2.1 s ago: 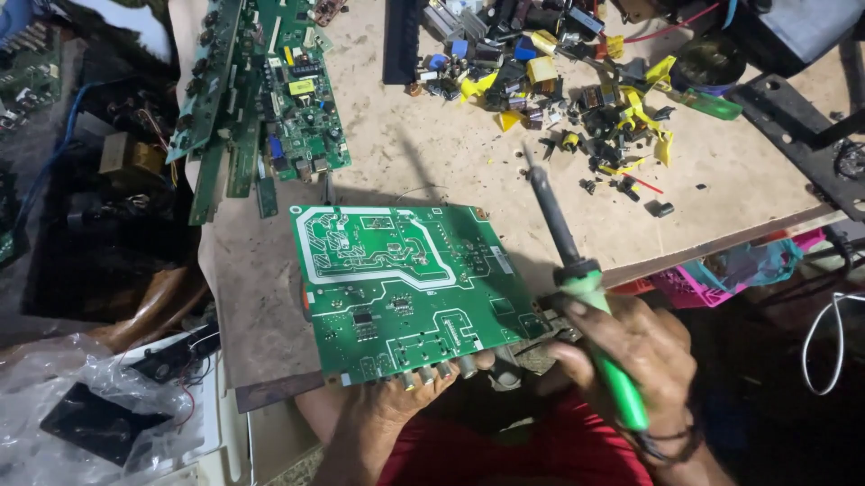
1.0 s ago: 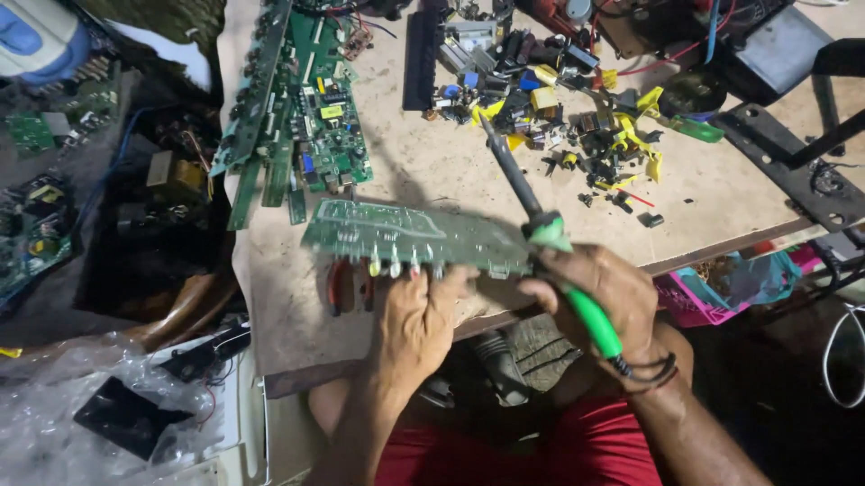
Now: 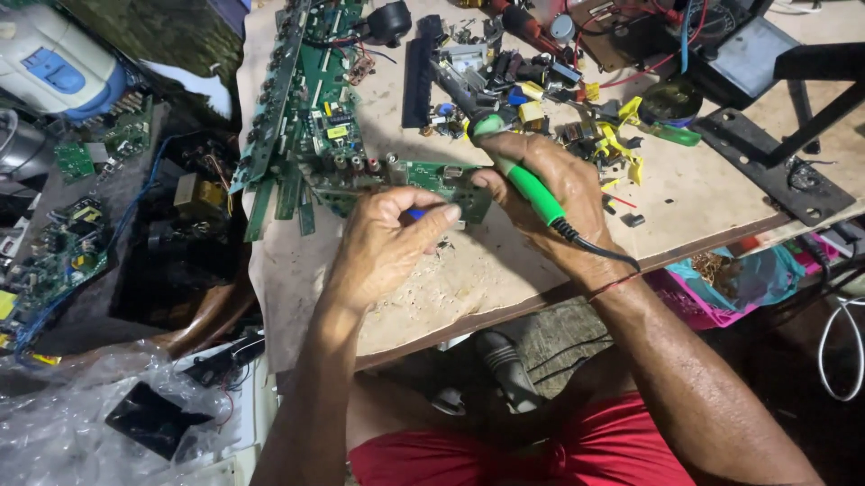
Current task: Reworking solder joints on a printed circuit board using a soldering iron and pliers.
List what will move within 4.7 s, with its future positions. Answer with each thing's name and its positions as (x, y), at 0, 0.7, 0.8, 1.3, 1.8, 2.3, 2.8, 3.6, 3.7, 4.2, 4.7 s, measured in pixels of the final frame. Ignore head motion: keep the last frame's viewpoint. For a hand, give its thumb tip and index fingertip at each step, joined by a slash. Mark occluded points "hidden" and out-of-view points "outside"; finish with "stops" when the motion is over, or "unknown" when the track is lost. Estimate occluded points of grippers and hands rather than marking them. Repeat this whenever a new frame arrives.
large green circuit board: (399, 186) (383, 205) (383, 198) (380, 190) (393, 178) (388, 180) (387, 188) (382, 253) (381, 255) (372, 251) (371, 257)
green-handled soldering iron: (492, 140) (461, 159) (461, 150) (454, 144) (465, 131) (462, 132) (465, 146) (575, 300) (568, 310) (555, 323) (554, 336)
small circuit board with yellow transformer: (337, 138) (337, 138) (337, 138) (337, 138) (337, 138) (337, 138) (337, 138) (337, 138) (337, 138) (337, 138) (360, 144)
left hand: (454, 205)/(453, 214) (425, 236)/(426, 225) (416, 235)/(415, 225) (430, 206)/(431, 199) (434, 201)/(435, 194) (447, 201)/(448, 196) (446, 216)/(451, 209) (417, 298)/(421, 323) (414, 299)/(418, 316) (404, 316)/(397, 272) (399, 323)/(397, 288)
right hand: (477, 168)/(485, 141) (458, 192)/(456, 163) (459, 186)/(456, 155) (446, 177)/(447, 139) (456, 158)/(460, 120) (455, 161)/(458, 125) (458, 176)/(461, 145) (583, 336)/(577, 310) (580, 348)/(572, 325) (565, 360)/(560, 337) (568, 375)/(562, 346)

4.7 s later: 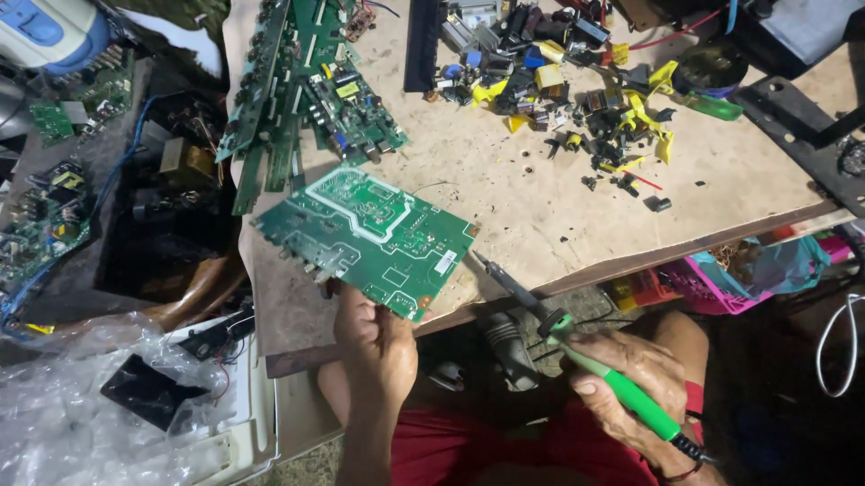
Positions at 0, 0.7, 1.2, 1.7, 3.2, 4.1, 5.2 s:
large green circuit board: (368, 239) (355, 258) (359, 226) (358, 222) (357, 220) (358, 225) (359, 234)
green-handled soldering iron: (565, 333) (542, 346) (541, 371) (519, 367) (510, 367) (504, 362) (490, 358)
small circuit board with yellow transformer: (354, 112) (321, 114) stops
left hand: (397, 311)/(395, 274) (379, 326)/(379, 294) (359, 316)/(362, 309) (366, 307)/(378, 304) (360, 307)/(376, 285) (358, 301)/(373, 284) (362, 310)/(376, 291)
right hand: (579, 378)/(573, 344) (555, 387)/(557, 356) (556, 411)/(554, 380) (519, 410)/(520, 380) (511, 410)/(511, 383) (503, 402)/(503, 374) (492, 394)/(489, 367)

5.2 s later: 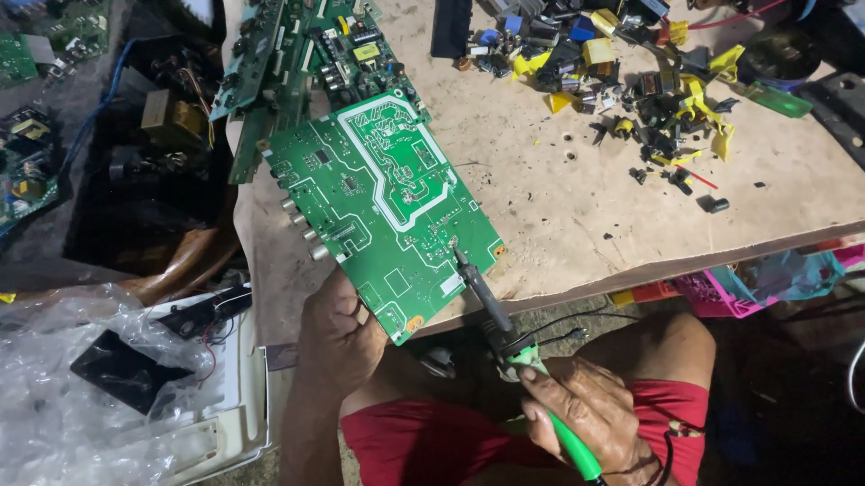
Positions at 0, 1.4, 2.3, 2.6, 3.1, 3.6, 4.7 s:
large green circuit board: (383, 213) (383, 214) (386, 226) (385, 227) (382, 228) (385, 229) (418, 165)
green-handled soldering iron: (527, 362) (565, 326) (565, 333) (562, 332) (564, 321) (565, 328) (521, 204)
left hand: (382, 300)/(400, 280) (388, 294)/(402, 263) (377, 294)/(390, 292) (379, 298)/(394, 281) (380, 298)/(393, 278) (379, 308)/(399, 282) (443, 246)/(438, 208)
right hand: (529, 402)/(525, 372) (593, 362)/(584, 333) (593, 366)/(585, 341) (586, 370)/(578, 341) (603, 351)/(588, 323) (597, 355)/(589, 330) (496, 252)/(503, 237)

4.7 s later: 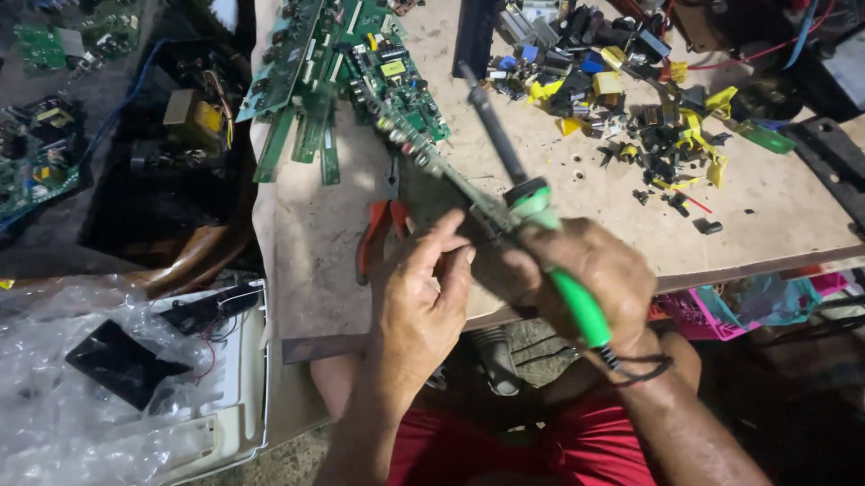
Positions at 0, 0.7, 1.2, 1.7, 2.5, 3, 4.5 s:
large green circuit board: (446, 175) (504, 138) (491, 133) (455, 169) (419, 220) (420, 225) (434, 209)
green-handled soldering iron: (538, 216) (601, 138) (588, 143) (549, 193) (593, 329) (599, 347) (589, 361)
left hand: (464, 251)/(462, 216) (497, 196)/(501, 144) (514, 180)/(508, 153) (474, 221)/(478, 218) (430, 276)/(428, 249) stops
right hand: (513, 259)/(521, 245) (587, 183)/(615, 149) (570, 195)/(601, 157) (531, 262)/(561, 206) (615, 390)/(597, 351) (617, 411)/(609, 362) (609, 408)/(619, 381)

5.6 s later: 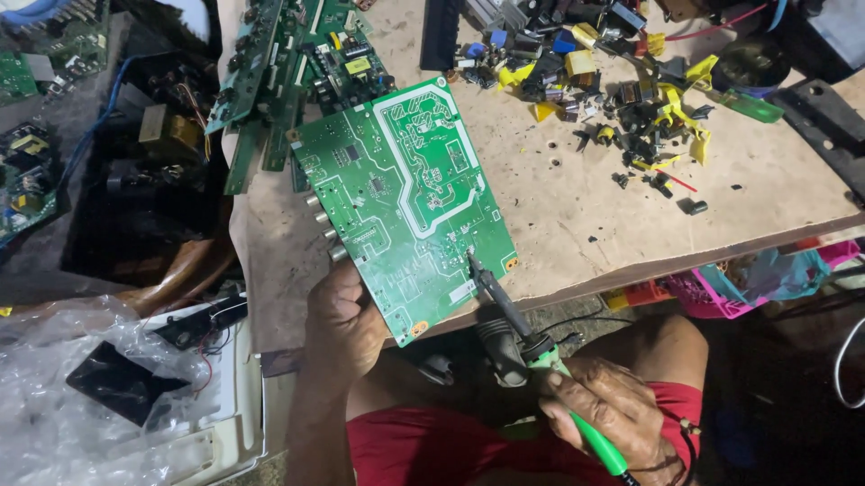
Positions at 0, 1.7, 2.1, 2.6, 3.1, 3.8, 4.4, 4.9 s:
green-handled soldering iron: (546, 359) (551, 355) (566, 346) (568, 353) (589, 322) (586, 325) (558, 356) (560, 343)
left hand: (414, 287)/(408, 256) (403, 282)/(408, 273) (403, 287)/(406, 262) (423, 297)/(415, 267) (424, 297)/(416, 269) (425, 298)/(415, 257) (415, 299)/(417, 262) (407, 297)/(418, 251)
right hand: (543, 405)/(555, 378) (560, 401)/(554, 389) (605, 377)/(570, 360) (585, 376)/(596, 357) (621, 353)/(615, 326) (620, 356)/(611, 325) (573, 393)/(587, 369) (567, 381)/(575, 358)

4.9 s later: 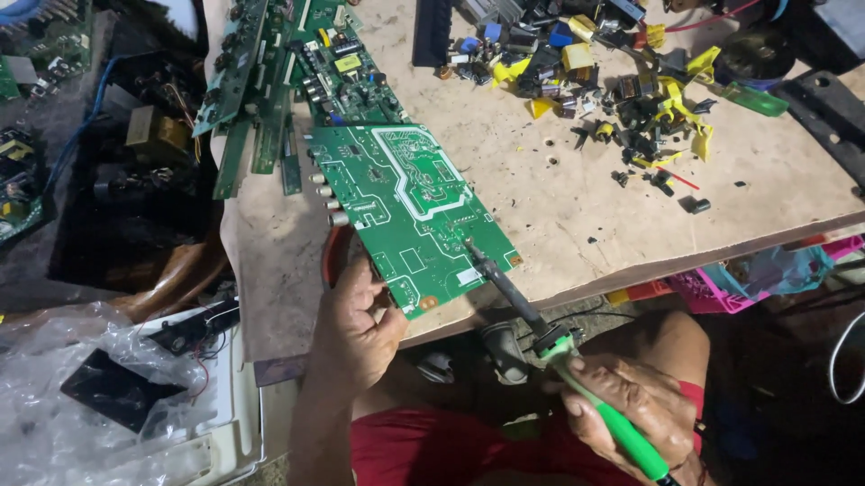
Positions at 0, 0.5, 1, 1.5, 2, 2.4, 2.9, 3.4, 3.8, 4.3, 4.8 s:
large green circuit board: (411, 216) (411, 217) (411, 218) (413, 219) (413, 219) (412, 216) (414, 216) (427, 165) (443, 146) (522, 124) (527, 121)
green-handled soldering iron: (558, 348) (558, 341) (560, 341) (562, 338) (571, 333) (587, 319) (579, 325) (647, 285) (554, 150) (642, 84) (662, 85)
left hand: (401, 302)/(412, 255) (397, 308)/(411, 258) (400, 305)/(414, 262) (398, 306)/(415, 264) (399, 301)/(416, 270) (401, 300)/(406, 304) (399, 299)/(395, 308) (420, 283)/(438, 249) (431, 281)/(452, 187) (453, 257)/(465, 195) (531, 216)/(502, 188)
right hand: (566, 388)/(574, 364) (564, 398)/(565, 361) (563, 397)/(563, 364) (569, 392)/(568, 359) (589, 384)/(584, 358) (609, 362)/(609, 339) (597, 374)/(593, 341) (614, 344)/(631, 307) (518, 214)/(539, 184) (611, 141)/(652, 100) (636, 134)/(669, 97)

